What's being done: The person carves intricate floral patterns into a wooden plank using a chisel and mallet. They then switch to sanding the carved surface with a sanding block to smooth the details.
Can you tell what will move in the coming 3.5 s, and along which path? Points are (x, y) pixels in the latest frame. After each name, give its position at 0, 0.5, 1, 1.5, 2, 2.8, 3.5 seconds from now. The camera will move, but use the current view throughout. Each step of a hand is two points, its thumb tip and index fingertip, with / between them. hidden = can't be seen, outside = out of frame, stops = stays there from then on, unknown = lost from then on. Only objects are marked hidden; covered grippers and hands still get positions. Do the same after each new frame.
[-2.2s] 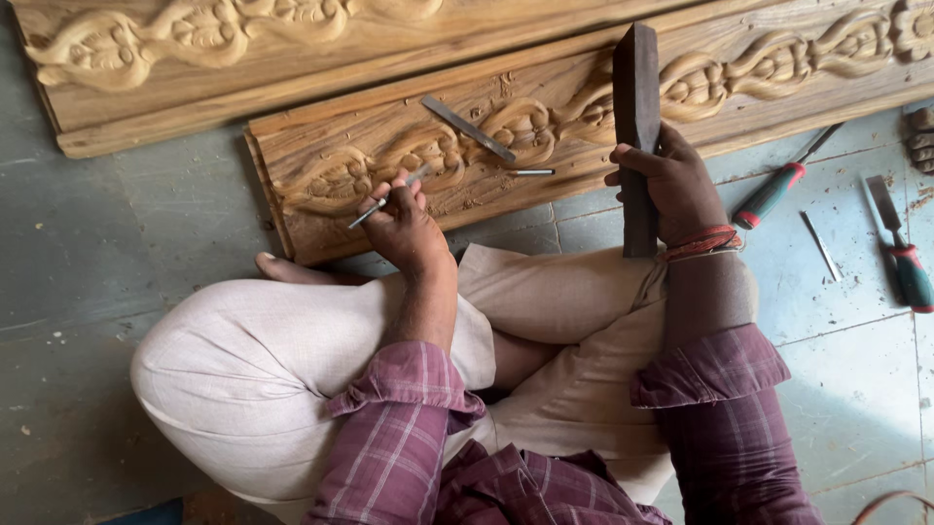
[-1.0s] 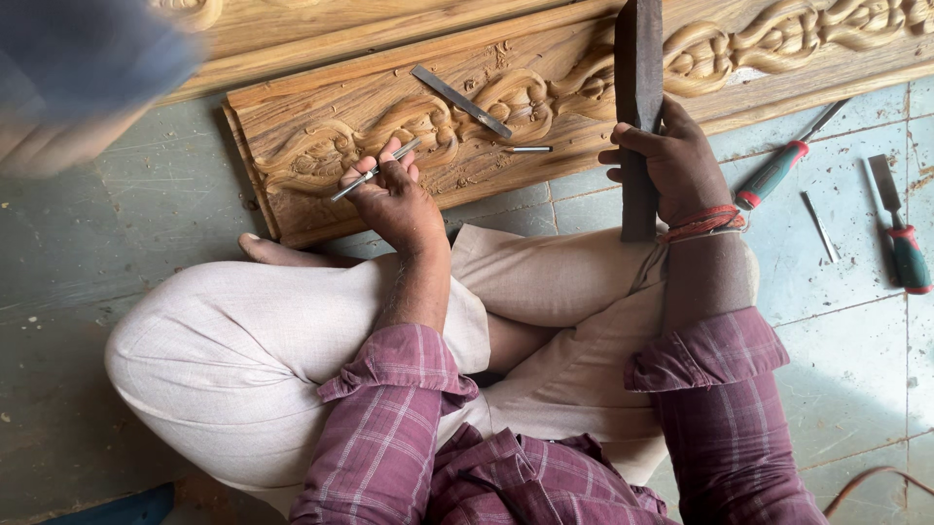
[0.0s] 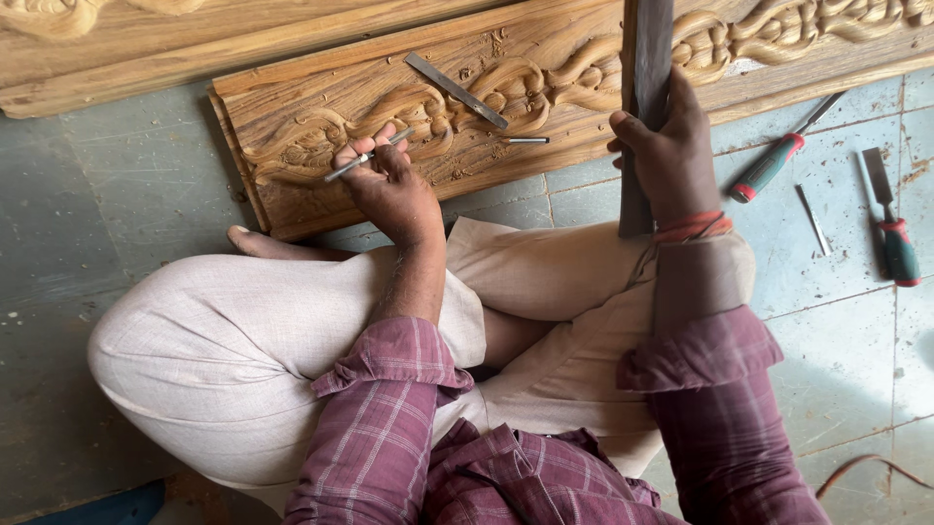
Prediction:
thin metal carving chisel: (368, 155) hidden hidden hidden (367, 139) (351, 133) (336, 128)
left hand: (380, 143)/(371, 141) (396, 132)/(377, 125) (397, 129)/(376, 132) (402, 131)/(392, 133) (399, 130)/(373, 131) (400, 134)/(382, 122) (365, 101)/(355, 102)
right hand: (612, 111)/(642, 61) (387, 135)/(325, 110) (361, 135)/(302, 106) (373, 126)/(321, 99) (376, 117)/(317, 80) (389, 103)/(343, 65) (497, 84)/(471, 51)

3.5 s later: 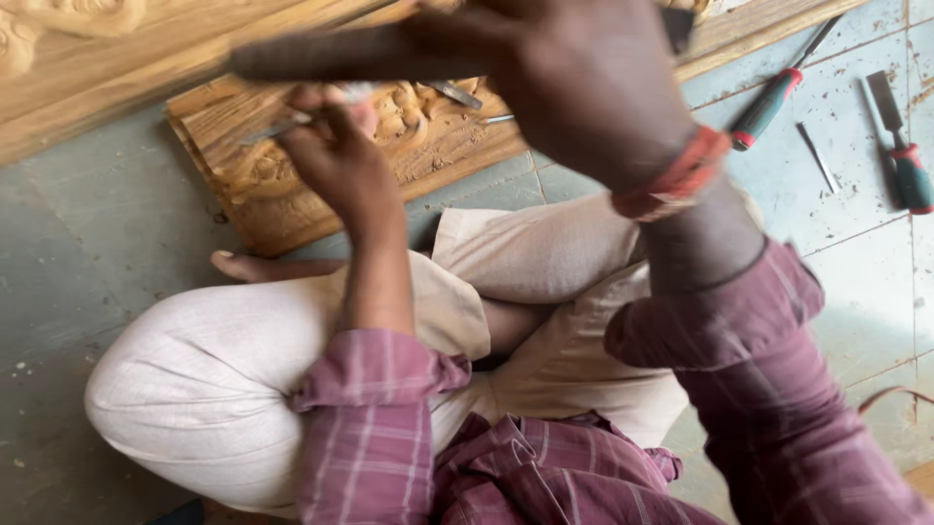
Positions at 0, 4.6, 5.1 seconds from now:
right hand: (478, 54)/(443, 17) (525, 121)/(554, 121) (523, 118)/(536, 104)

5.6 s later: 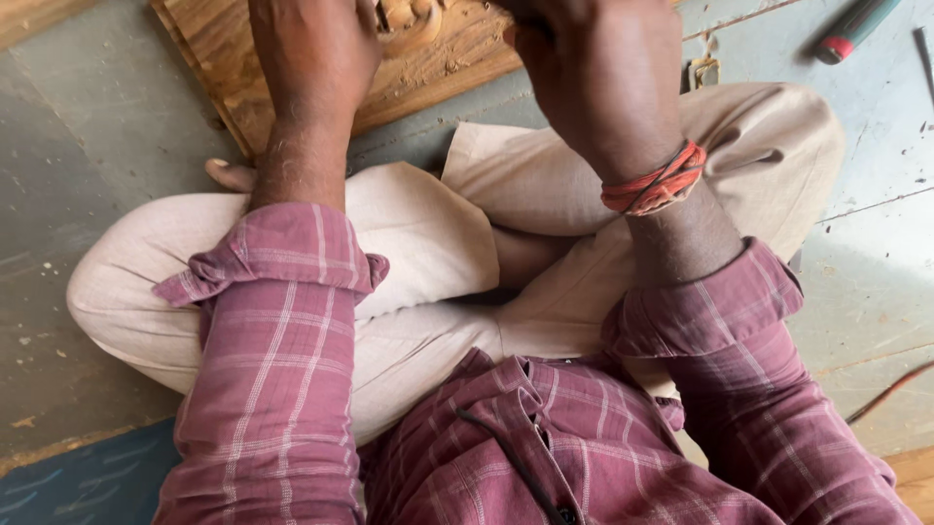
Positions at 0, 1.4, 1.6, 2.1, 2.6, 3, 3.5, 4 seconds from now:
right hand: (508, 37)/(521, 3) outside outside outside outside outside outside outside

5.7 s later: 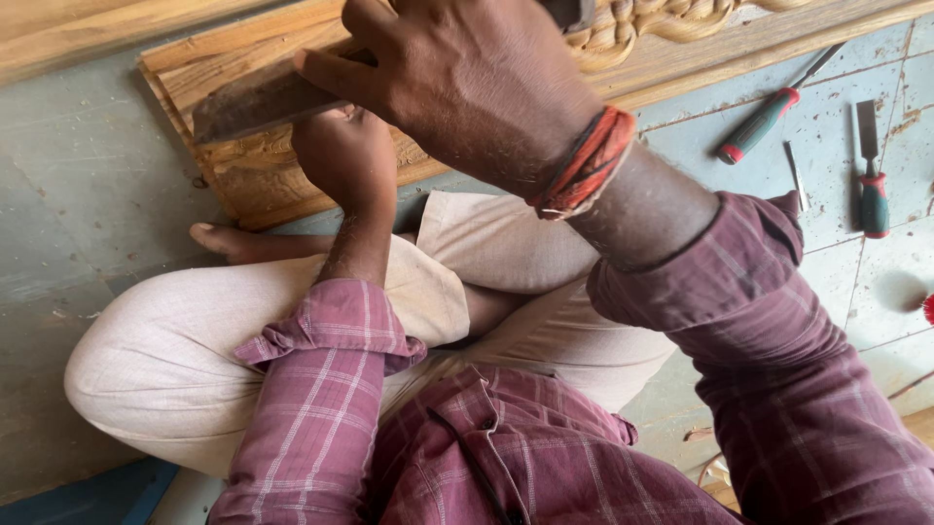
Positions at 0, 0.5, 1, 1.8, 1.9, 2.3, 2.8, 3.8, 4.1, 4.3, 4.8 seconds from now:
thin metal carving chisel: (316, 86) (293, 88) (375, 79) (485, 66) (484, 65) (485, 69) (475, 73) (478, 73) (477, 74) (475, 76) (423, 73)
left hand: (368, 78)/(358, 98) (327, 54)/(311, 59) (481, 43)/outside (517, 44)/(508, 61) (517, 45)/(506, 65) stops
right hand: (375, 75)/(306, 38) (434, 73)/(398, 5) (623, 78)/(608, 89) (612, 63)/(599, 71) (612, 63)/(600, 71) (548, 104)/(551, 103) (523, 116)/(534, 106) (518, 120)/(535, 100) (524, 117)/(540, 106) (529, 114)/(538, 111) (535, 115)/(540, 114)

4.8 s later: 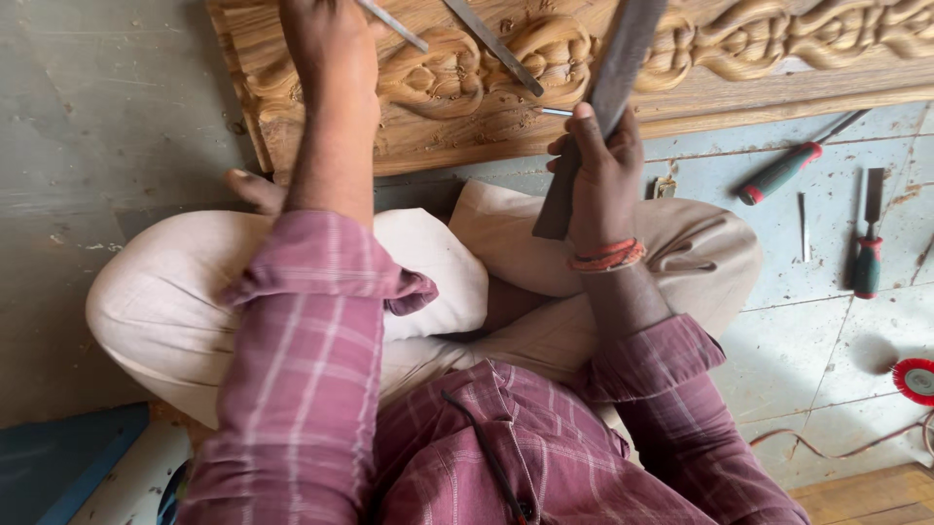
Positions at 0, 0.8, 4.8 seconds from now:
thin metal carving chisel: (469, 53) (383, 30) (301, 26)
right hand: (581, 105)/(582, 107) (463, 125)/(502, 34) (428, 48)/(434, 44)

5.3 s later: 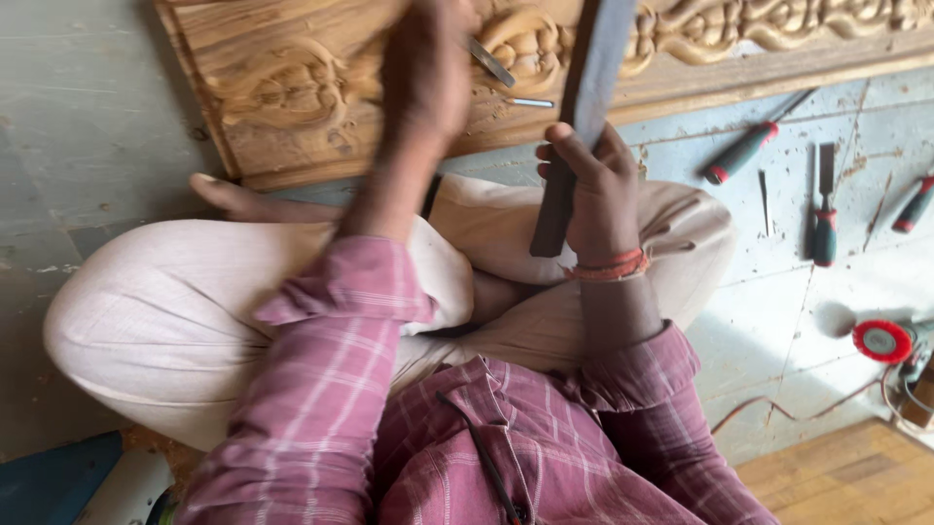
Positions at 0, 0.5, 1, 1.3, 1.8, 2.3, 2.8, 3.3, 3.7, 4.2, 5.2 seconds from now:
thin metal carving chisel: (404, 59) (492, 78) (487, 75) (489, 73) (488, 70) (491, 77) (491, 77) (487, 84) (496, 69) (446, 25) (417, 42)
left hand: (457, 25)/(457, 24) (534, 68)/(522, 91) (530, 60)/(517, 84) (527, 54)/(513, 87) (523, 50)/(511, 82) (527, 58)/(511, 82) (534, 64)/(503, 96) (517, 79)/(498, 100) (516, 58)/(482, 100) (451, 23)/(455, 59) (417, 48)/(414, 29)
right hand: (560, 126)/(560, 125) (588, 112)/(582, 114) (567, 130)/(570, 131) (525, 159)/(547, 141) (523, 158)/(576, 118) (524, 163)/(584, 120) (528, 168)/(587, 126) (513, 168)/(578, 123) (510, 161)/(580, 114) (513, 170)/(578, 109) (596, 147)/(607, 136)

